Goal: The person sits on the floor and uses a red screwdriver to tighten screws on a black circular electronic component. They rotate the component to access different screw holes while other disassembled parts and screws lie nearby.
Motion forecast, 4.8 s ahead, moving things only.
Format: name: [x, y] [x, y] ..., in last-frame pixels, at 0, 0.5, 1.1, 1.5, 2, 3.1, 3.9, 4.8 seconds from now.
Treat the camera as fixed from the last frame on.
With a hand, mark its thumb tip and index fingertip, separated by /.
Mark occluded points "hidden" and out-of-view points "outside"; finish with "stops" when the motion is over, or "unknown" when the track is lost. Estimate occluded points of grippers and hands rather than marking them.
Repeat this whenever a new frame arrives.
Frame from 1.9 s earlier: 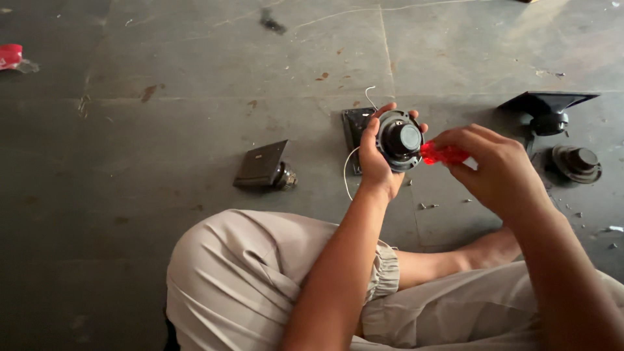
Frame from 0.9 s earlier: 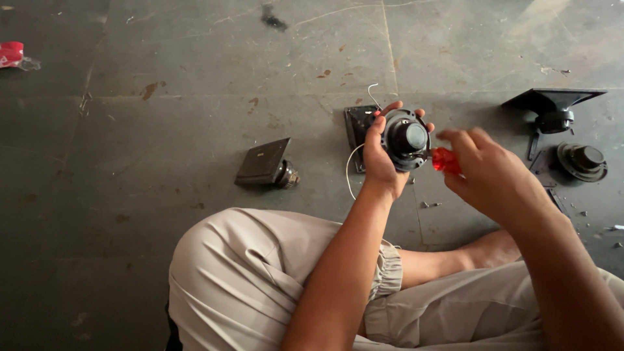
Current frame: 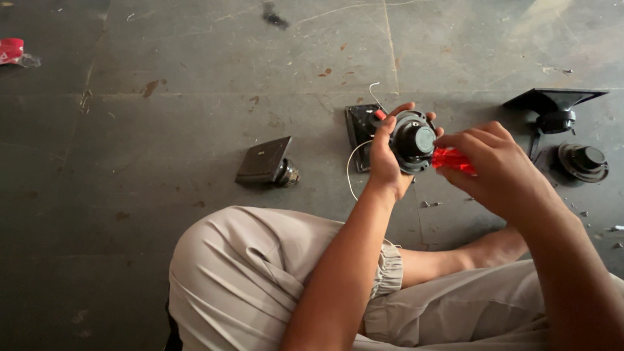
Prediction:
black round speaker driver: [413, 141] [415, 140] [414, 139] [436, 164] [419, 153] [405, 135] [408, 136] [421, 140]
red-handled screwdriver: [449, 159] [447, 159] [449, 156] [550, 129] [543, 123] [455, 146] [452, 151] [463, 153]
left hand: [389, 116]/[410, 104] [388, 116]/[410, 104] [388, 116]/[409, 102] [436, 195]/[447, 161] [417, 138]/[423, 120] [383, 123]/[393, 99] [386, 121]/[400, 101] [404, 122]/[418, 102]
right hand: [445, 172]/[441, 147] [455, 150]/[461, 140] [450, 167]/[442, 149] [534, 141]/[557, 111] [535, 129]/[552, 109] [450, 148]/[460, 131] [442, 161]/[447, 138] [447, 161]/[470, 137]

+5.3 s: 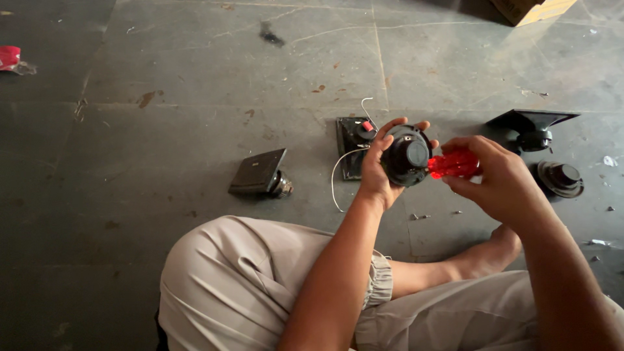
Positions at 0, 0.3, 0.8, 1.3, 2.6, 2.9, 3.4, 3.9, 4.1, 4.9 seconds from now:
right hand: [449, 180]/[450, 146] [439, 174]/[447, 143] [442, 183]/[471, 165] [441, 174]/[477, 145] [440, 185]/[446, 162] [436, 171]/[469, 154] [448, 180]/[454, 143] [448, 156]/[466, 166] [446, 170]/[469, 153] [446, 165]/[454, 144]

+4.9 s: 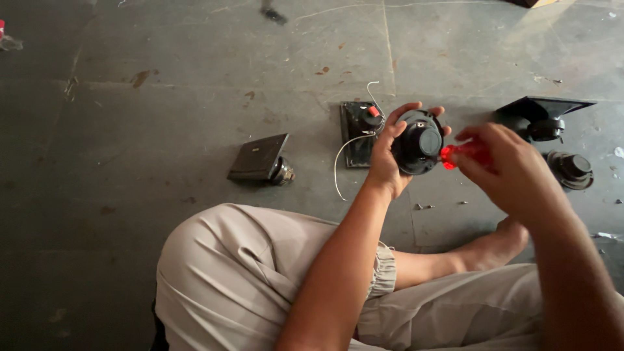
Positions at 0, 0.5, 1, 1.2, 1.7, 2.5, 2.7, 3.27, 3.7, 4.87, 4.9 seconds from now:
right hand: [455, 158]/[465, 136] [454, 159]/[459, 140] [457, 143]/[479, 146] [449, 152]/[473, 129] [455, 175]/[454, 146] [461, 157]/[471, 135] [462, 157]/[471, 133] [461, 171]/[466, 134] [457, 172]/[460, 134] [450, 169]/[445, 137] [448, 168]/[447, 127]

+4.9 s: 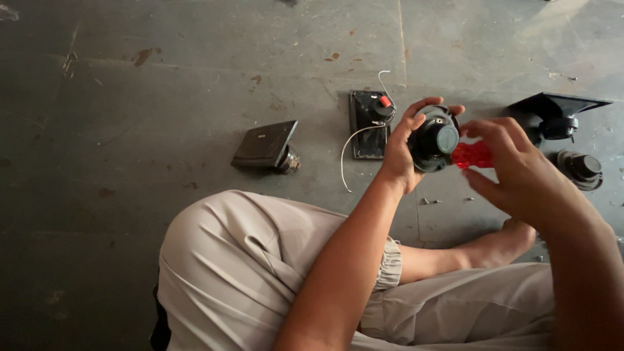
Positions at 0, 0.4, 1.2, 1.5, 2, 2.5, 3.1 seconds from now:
black round speaker driver: [434, 138] [438, 140] [434, 138] [429, 138] [428, 140] [427, 137] [439, 153]
red-handled screwdriver: [471, 155] [472, 154] [479, 141] [479, 141] [478, 143] [491, 142] [562, 130]
left hand: [420, 115]/[439, 97] [423, 117]/[443, 101] [416, 114]/[434, 97] [413, 116]/[428, 99] [413, 118]/[427, 103] [416, 117]/[426, 100] [441, 175]/[455, 148]
right hand: [463, 170]/[465, 128] [461, 161]/[484, 120] [461, 146]/[495, 117] [471, 150]/[496, 113] [472, 150]/[496, 114] [492, 152]/[502, 124] [572, 137]/[600, 120]

